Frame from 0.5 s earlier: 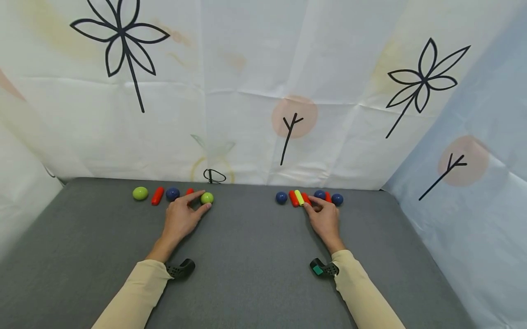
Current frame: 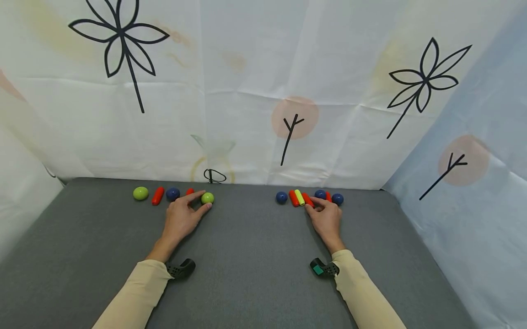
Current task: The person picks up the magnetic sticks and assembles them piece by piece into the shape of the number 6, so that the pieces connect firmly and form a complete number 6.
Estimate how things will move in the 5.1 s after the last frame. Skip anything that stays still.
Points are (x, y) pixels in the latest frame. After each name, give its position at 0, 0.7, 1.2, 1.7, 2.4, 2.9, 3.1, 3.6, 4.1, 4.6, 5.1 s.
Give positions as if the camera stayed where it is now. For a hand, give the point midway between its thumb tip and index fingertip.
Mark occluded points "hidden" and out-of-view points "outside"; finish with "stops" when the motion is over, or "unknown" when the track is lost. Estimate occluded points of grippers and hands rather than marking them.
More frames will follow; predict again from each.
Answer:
green magnetic ball: (207, 198) (210, 198) (228, 190) (233, 186) stops
red magnetic stick: (308, 199) (308, 200) (308, 200) (308, 200) (309, 199) (292, 190) (275, 185) (253, 185) (247, 186) stops
left hand: (206, 199) (208, 199) (227, 190) (231, 185) stops
right hand: (308, 202) (309, 202) (308, 202) (308, 202) (310, 199) (292, 191) (276, 187) (253, 186) (248, 186) (247, 186) (260, 185)

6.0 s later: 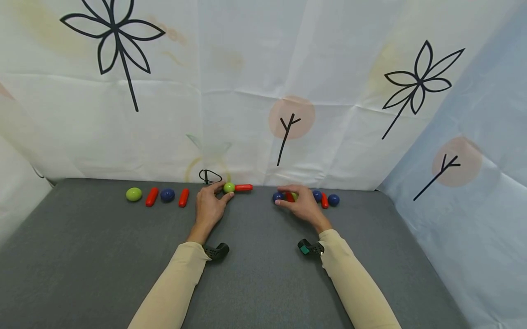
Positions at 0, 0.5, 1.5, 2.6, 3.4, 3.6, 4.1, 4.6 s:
blue magnetic ball: (278, 197) (278, 198) (258, 188) stops
right hand: (276, 197) (275, 197) (255, 187) stops

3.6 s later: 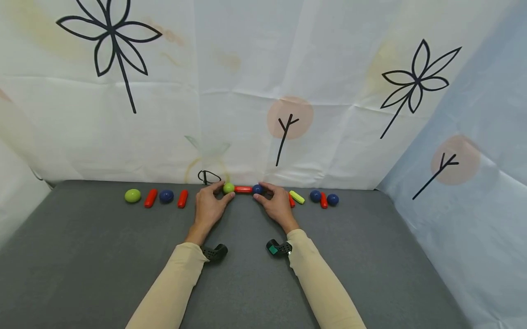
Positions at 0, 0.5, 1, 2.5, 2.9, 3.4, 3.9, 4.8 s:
red magnetic stick: (183, 198) (183, 198) (182, 197) (215, 199) (227, 199) stops
left hand: (227, 187) (203, 185) (187, 192) (217, 197) (228, 196) (228, 196) (228, 196) (201, 183)

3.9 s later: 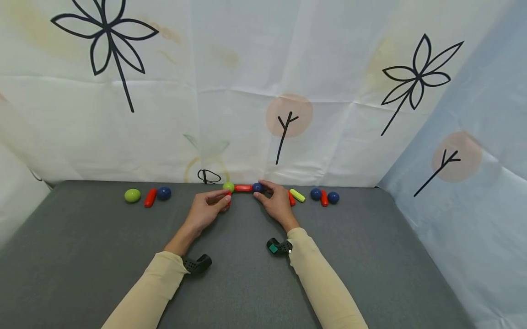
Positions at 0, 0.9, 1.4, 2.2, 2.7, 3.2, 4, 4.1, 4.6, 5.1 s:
blue magnetic ball: (164, 194) (164, 194) (164, 193) (163, 193) (165, 193) (168, 192) (210, 203) (215, 207) (225, 212) (226, 212)
left hand: (228, 195) (200, 182) (169, 176) (164, 189) (165, 191) (168, 189) (210, 204) (215, 207) (226, 212) (227, 212)

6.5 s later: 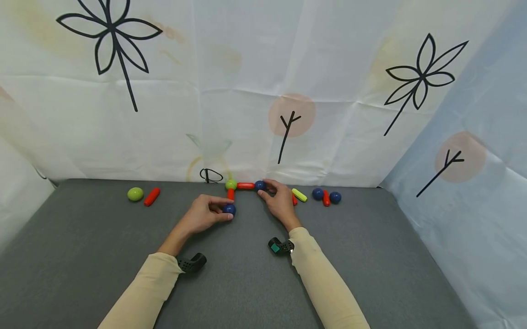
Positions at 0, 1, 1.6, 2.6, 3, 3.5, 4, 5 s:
red magnetic stick: (152, 196) (152, 196) (152, 196) (155, 193) (160, 195) (162, 195) (168, 193) (220, 217)
left hand: (230, 211) (185, 187) (159, 186) (155, 189) (159, 190) (160, 194) (166, 190) (219, 213)

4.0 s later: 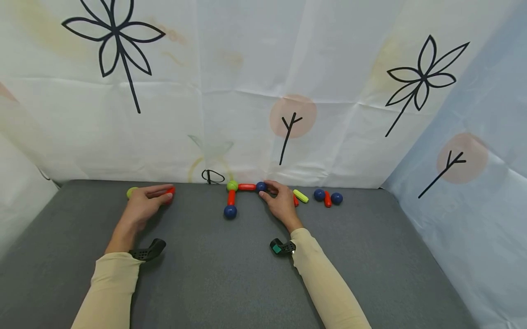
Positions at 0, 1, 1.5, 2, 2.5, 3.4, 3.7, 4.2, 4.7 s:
red magnetic stick: (170, 194) (222, 217) (229, 224) stops
left hand: (168, 191) (221, 214) (229, 222) (230, 223) (229, 222) (182, 194) (156, 186) (126, 184) (131, 190)

